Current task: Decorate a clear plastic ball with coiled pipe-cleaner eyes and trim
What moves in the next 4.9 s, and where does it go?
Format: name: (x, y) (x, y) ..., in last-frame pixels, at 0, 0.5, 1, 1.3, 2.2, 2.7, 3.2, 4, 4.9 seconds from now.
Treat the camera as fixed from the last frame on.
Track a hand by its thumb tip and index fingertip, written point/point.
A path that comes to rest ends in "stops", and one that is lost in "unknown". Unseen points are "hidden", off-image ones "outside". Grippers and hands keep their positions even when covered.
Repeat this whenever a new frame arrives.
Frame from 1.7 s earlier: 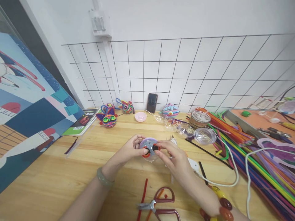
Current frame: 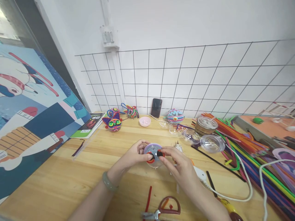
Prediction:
clear plastic ball with lilac and blue trim: (153, 155) (153, 155) (153, 155) (152, 155) (152, 159) (149, 156) (149, 155) (145, 143) (146, 142)
black, red and orange coiled pipe-cleaner eye: (151, 158) (151, 159) (150, 158) (150, 158) (151, 161) (140, 154) (139, 167) stops
black, red and orange coiled pipe-cleaner eye: (160, 153) (160, 153) (160, 153) (160, 154) (158, 155) (157, 157) (157, 158) (152, 163) (152, 163)
white hot glue gun: (190, 166) (190, 166) (190, 166) (190, 166) (190, 166) (190, 166) (190, 166) (179, 161) (186, 165)
left hand: (153, 157)/(151, 146) (153, 157)/(152, 146) (153, 157)/(152, 146) (153, 157)/(155, 146) (153, 160)/(153, 148) (145, 148)/(148, 147) (152, 164)/(151, 145) (151, 151)/(142, 134) (154, 152)/(143, 134)
right hand: (162, 158)/(160, 153) (162, 158)/(160, 154) (162, 158)/(160, 153) (161, 158)/(159, 154) (161, 159)/(157, 155) (160, 161)/(156, 158) (160, 161)/(159, 162) (198, 171)/(187, 168) (182, 172)/(177, 165)

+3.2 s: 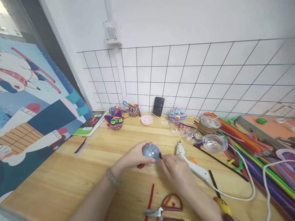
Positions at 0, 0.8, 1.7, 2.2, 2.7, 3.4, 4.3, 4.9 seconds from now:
clear plastic ball with lilac and blue trim: (151, 153) (147, 141) (149, 140) (150, 141) stops
black, red and orange coiled pipe-cleaner eye: (160, 156) (155, 161) stops
white hot glue gun: (187, 161) (183, 160) (194, 163) (184, 176) (184, 175) (183, 174) (184, 173) (185, 172)
left hand: (155, 162)/(153, 143) (154, 149)/(144, 132) (157, 150)/(145, 132) stops
right hand: (163, 160)/(162, 160) (200, 170)/(190, 166) (185, 170)/(181, 163) (179, 183)/(172, 181) (179, 182)/(173, 183) (179, 180)/(173, 182) (179, 180)/(173, 181) (179, 177)/(175, 181)

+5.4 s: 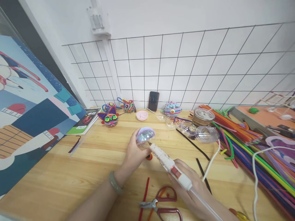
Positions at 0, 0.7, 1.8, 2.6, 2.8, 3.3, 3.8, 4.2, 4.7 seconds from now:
white hot glue gun: (171, 168) (171, 167) (176, 165) (178, 163) stops
right hand: (172, 171)/(171, 179) (172, 172)/(173, 180) (174, 175)/(173, 178) (176, 172)/(171, 166) (176, 173)/(172, 168) (176, 173)/(172, 171) (176, 173)/(174, 174) stops

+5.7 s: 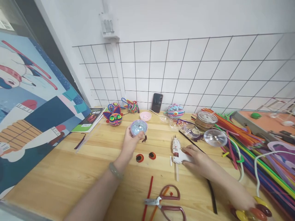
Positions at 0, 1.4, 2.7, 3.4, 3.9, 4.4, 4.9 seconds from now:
clear plastic ball with lilac and blue trim: (138, 129) (150, 135) (151, 137) stops
black, red and orange coiled pipe-cleaner eye: (152, 156) (159, 137) (158, 138) stops
left hand: (142, 131)/(136, 124) (153, 141)/(146, 129) (158, 144)/(151, 131) (156, 142)/(150, 131) (156, 142)/(152, 131) stops
right hand: (186, 161)/(181, 153) (160, 136)/(159, 135) (159, 138)/(160, 136) (158, 140)/(155, 137) (159, 142)/(156, 137) (160, 142)/(156, 137) (158, 144)/(155, 136)

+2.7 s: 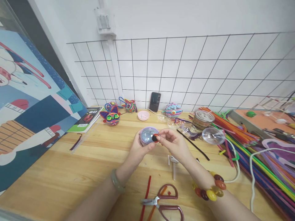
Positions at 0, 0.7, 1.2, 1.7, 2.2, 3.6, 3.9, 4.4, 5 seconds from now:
clear plastic ball with lilac and blue trim: (149, 137) (148, 138) (149, 138) (149, 138) (149, 138) (149, 138) (144, 135) (134, 130) (148, 140)
black, red and orange coiled pipe-cleaner eye: (139, 158) (139, 158) (139, 158) (139, 158) (139, 158) (139, 158) (139, 158) (136, 158) (164, 138)
black, red and orange coiled pipe-cleaner eye: (156, 138) (154, 138) (155, 138) (155, 138) (155, 138) (155, 138) (148, 134) (138, 128) (154, 141)
left hand: (156, 144)/(149, 130) (154, 142)/(148, 131) (154, 142)/(149, 131) (154, 142)/(149, 131) (154, 141)/(150, 131) (155, 142)/(149, 132) (147, 136)/(143, 129) (138, 130)/(134, 125) (154, 143)/(150, 133)
right hand: (157, 137)/(158, 135) (155, 139)/(153, 137) (157, 141)/(154, 137) (158, 141)/(154, 137) (156, 143)/(153, 135) (156, 144)/(155, 138) (155, 142)/(153, 130) (139, 160)/(134, 162) (165, 141)/(162, 144)

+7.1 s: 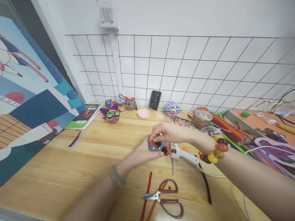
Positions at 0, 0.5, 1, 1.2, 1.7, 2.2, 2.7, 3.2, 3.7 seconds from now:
black, red and orange coiled pipe-cleaner eye: (156, 143) (156, 143) (155, 142) (157, 143) (156, 140) (154, 138) stops
black, red and orange coiled pipe-cleaner eye: (165, 151) (165, 149) (165, 148) (167, 148) (166, 146) (164, 143) (163, 140) stops
left hand: (166, 154)/(165, 144) (164, 153)/(161, 139) (164, 151)/(159, 139) (157, 139)/(160, 138) (157, 139)/(159, 137) (155, 137)/(157, 134) (155, 136)/(155, 133) stops
right hand: (154, 141)/(149, 143) (155, 141)/(153, 144) (157, 141)/(153, 145) (157, 140)/(155, 145) (162, 137)/(153, 127) (163, 143)/(159, 134) (163, 141)/(159, 131) stops

